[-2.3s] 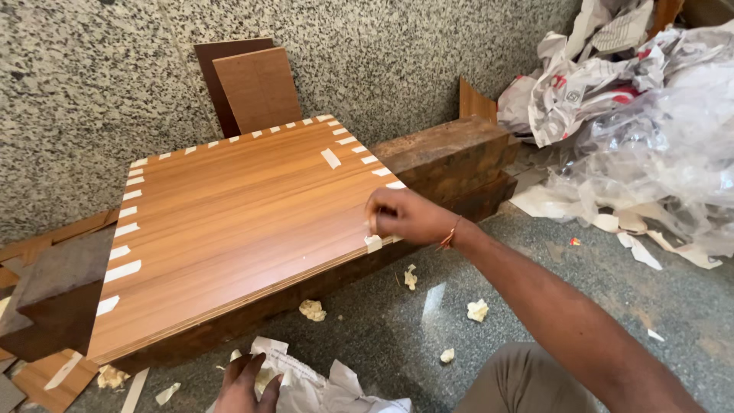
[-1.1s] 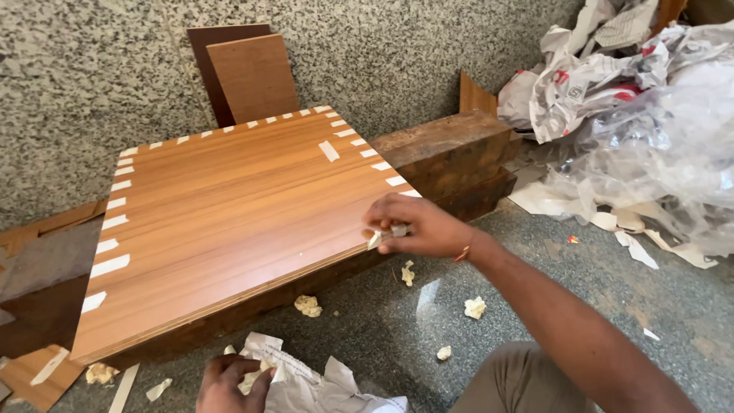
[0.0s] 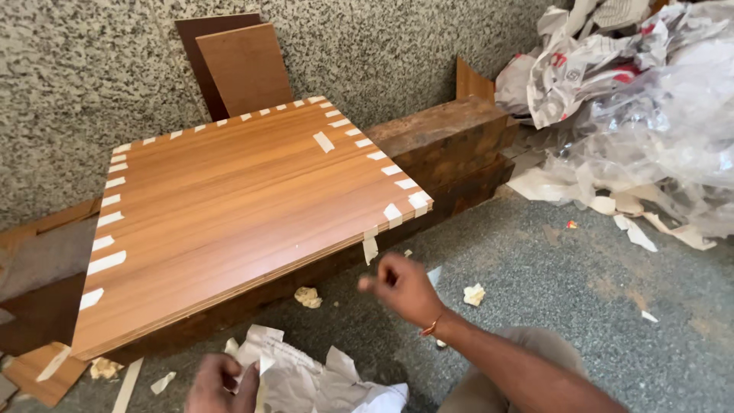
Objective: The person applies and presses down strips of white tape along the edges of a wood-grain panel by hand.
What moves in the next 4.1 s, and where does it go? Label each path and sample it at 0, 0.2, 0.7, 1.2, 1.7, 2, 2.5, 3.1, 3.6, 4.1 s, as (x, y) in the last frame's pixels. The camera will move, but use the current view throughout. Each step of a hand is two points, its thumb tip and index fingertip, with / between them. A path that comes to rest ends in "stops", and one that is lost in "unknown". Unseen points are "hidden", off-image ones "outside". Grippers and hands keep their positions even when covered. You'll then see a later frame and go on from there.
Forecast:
crumpled wad of tape: (248, 365) (271, 382) (252, 367) (260, 376) (253, 394) (263, 377) (292, 344) (189, 379) (105, 407) (138, 359)
white tape strip: (369, 247) (369, 247) (378, 241) (364, 255) (346, 259) (287, 344) hidden hidden hidden hidden
left hand: (255, 370)/(236, 379) (246, 366)/(231, 393) (249, 367)/(229, 356) (243, 364)/(238, 360) (231, 377)/(228, 361) (239, 379)/(242, 360) (281, 376)/(277, 335) (243, 373)/(253, 363) (107, 388)/(83, 379) (192, 359)/(151, 344)
right hand: (364, 285)/(388, 287) (386, 247)/(387, 241) (377, 240)/(382, 235) (372, 258)/(374, 256) (346, 261)/(351, 256) (295, 395)/(294, 373) (293, 360)/(296, 357) outside/(241, 408) (340, 277)/(339, 278) (381, 206)/(385, 207)

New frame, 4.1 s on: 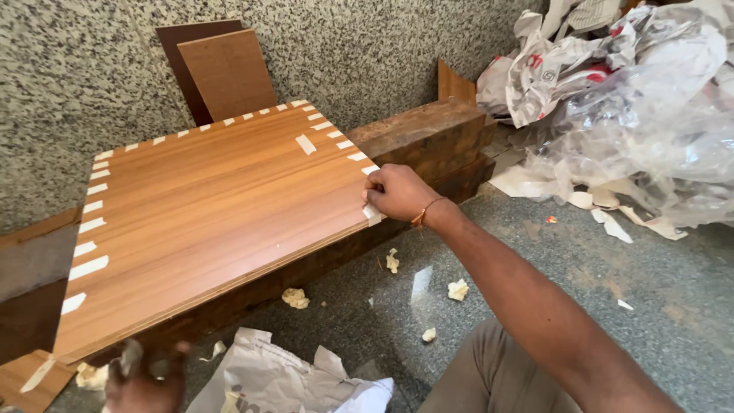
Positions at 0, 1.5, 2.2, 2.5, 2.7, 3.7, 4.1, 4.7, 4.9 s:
white tape strip: (372, 213) (372, 213) (371, 208) (372, 220) (374, 213) (371, 236) (396, 282) (433, 210) (432, 214)
left hand: (184, 355)/(142, 342) (255, 261)/(276, 207) (259, 264)/(274, 207) (262, 265)/(276, 208) (261, 255)/(277, 207) (260, 259)/(279, 206) (272, 262)/(279, 205) (263, 261)/(280, 204) (263, 258)/(282, 203)
right hand: (367, 197)/(371, 197) (373, 194)/(372, 196) (377, 199)/(375, 195) (372, 201)/(380, 197) (375, 204)/(384, 208) (394, 259)/(387, 255) (380, 256)/(384, 252) (402, 178)/(401, 176) (396, 189)/(398, 192)

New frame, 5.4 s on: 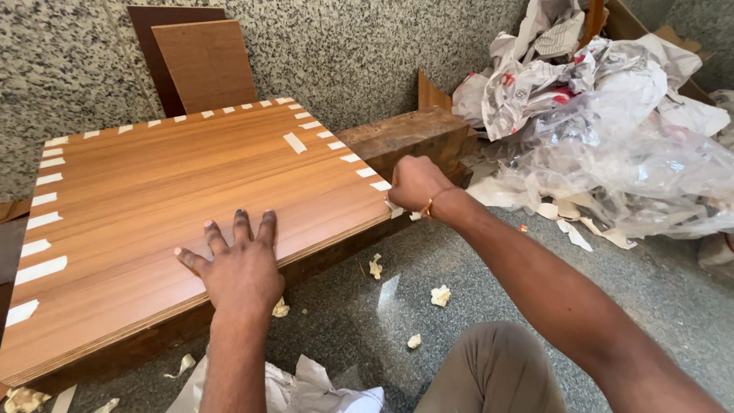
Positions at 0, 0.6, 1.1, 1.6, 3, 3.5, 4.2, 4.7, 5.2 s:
white tape strip: (416, 216) (415, 216) (434, 213) (443, 234) (445, 219) (444, 221) (440, 220) (442, 216) hidden
left hand: (251, 271)/(266, 212) (260, 266)/(267, 215) (251, 265)/(263, 214) (252, 269)/(262, 215) (258, 281)/(267, 219) (271, 286)/(269, 218) (284, 286)/(271, 218) (253, 277)/(269, 216) (262, 285)/(272, 218)
right hand: (395, 191)/(399, 191) (396, 196)/(400, 195) (400, 199)/(396, 195) (388, 207)/(390, 207) (396, 208)/(393, 204) (397, 207)/(391, 203) (394, 206)/(391, 204) (404, 208)/(389, 206) (400, 203)/(389, 202)

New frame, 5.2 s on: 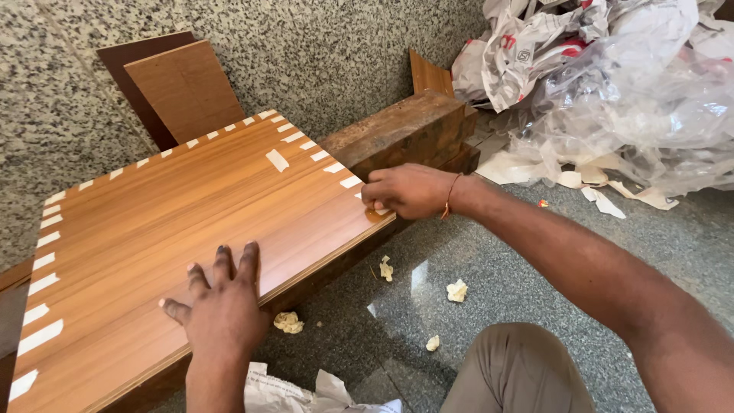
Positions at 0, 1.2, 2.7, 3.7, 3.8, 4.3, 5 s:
wood-grain panel with taped edges: (189, 241) (189, 241) (189, 241) (183, 233) (186, 245) (171, 264) (170, 270)
white tape strip: hidden (425, 228) (422, 286) hidden hidden hidden hidden
left hand: (249, 313)/(250, 241) (275, 312)/(249, 242) (201, 391)/(174, 381) (241, 389)/(233, 399) (228, 390)/(211, 382) (199, 380)/(120, 396) (164, 382)/(110, 387)
right hand: (385, 203)/(374, 204) (395, 195)/(396, 204) (380, 232)/(377, 230) (348, 232)/(332, 249) (348, 253)/(329, 272) (346, 310)/(311, 312) (324, 218)/(315, 211)

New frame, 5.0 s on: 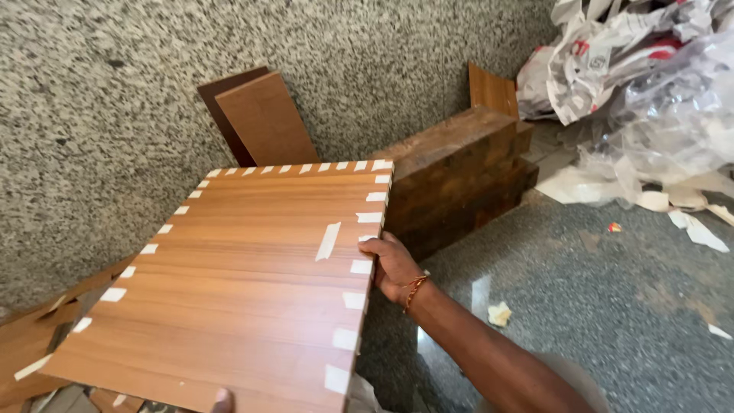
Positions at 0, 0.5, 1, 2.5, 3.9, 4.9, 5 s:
wood-grain panel with taped edges: (235, 275) (243, 292) (280, 294) (255, 223) (263, 228) stops
white tape strip: (336, 379) (336, 379) (336, 379) (336, 379) (85, 408) outside outside
left hand: (215, 374)/(180, 369) (175, 390)/(169, 374) (169, 402)/(191, 379) (155, 331)/(159, 319) (165, 337)/(171, 332) (189, 380)/(189, 360) (188, 382)/(190, 363)
right hand: (363, 242)/(357, 234) (373, 268)/(379, 274) (398, 309)/(400, 303) (291, 261)/(300, 224) (320, 295)/(296, 239) stops

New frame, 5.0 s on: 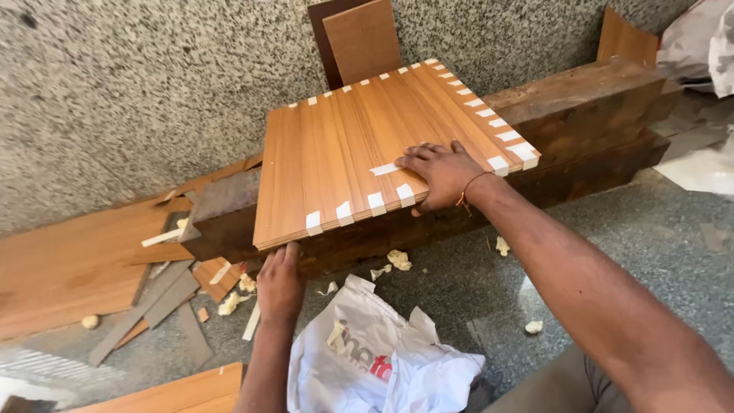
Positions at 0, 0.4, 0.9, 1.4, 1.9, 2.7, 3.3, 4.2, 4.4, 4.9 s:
white tape strip: (307, 270) (314, 283) (304, 248) (295, 244) (289, 248) (317, 263) (335, 273) (350, 244) (339, 230) hidden
white tape strip: (313, 221) (313, 221) (313, 221) (315, 230) (314, 230) (319, 250) (325, 252) (347, 214) (334, 205) (318, 208)
left hand: (293, 267)/(296, 252) (312, 262)/(304, 259) (314, 219)/(322, 214) (317, 219)/(317, 218) (312, 223)/(309, 219) (323, 284)/(328, 273) (316, 243)/(316, 236) (332, 242)/(334, 225) (322, 221)/(322, 211) (332, 213)/(312, 193)

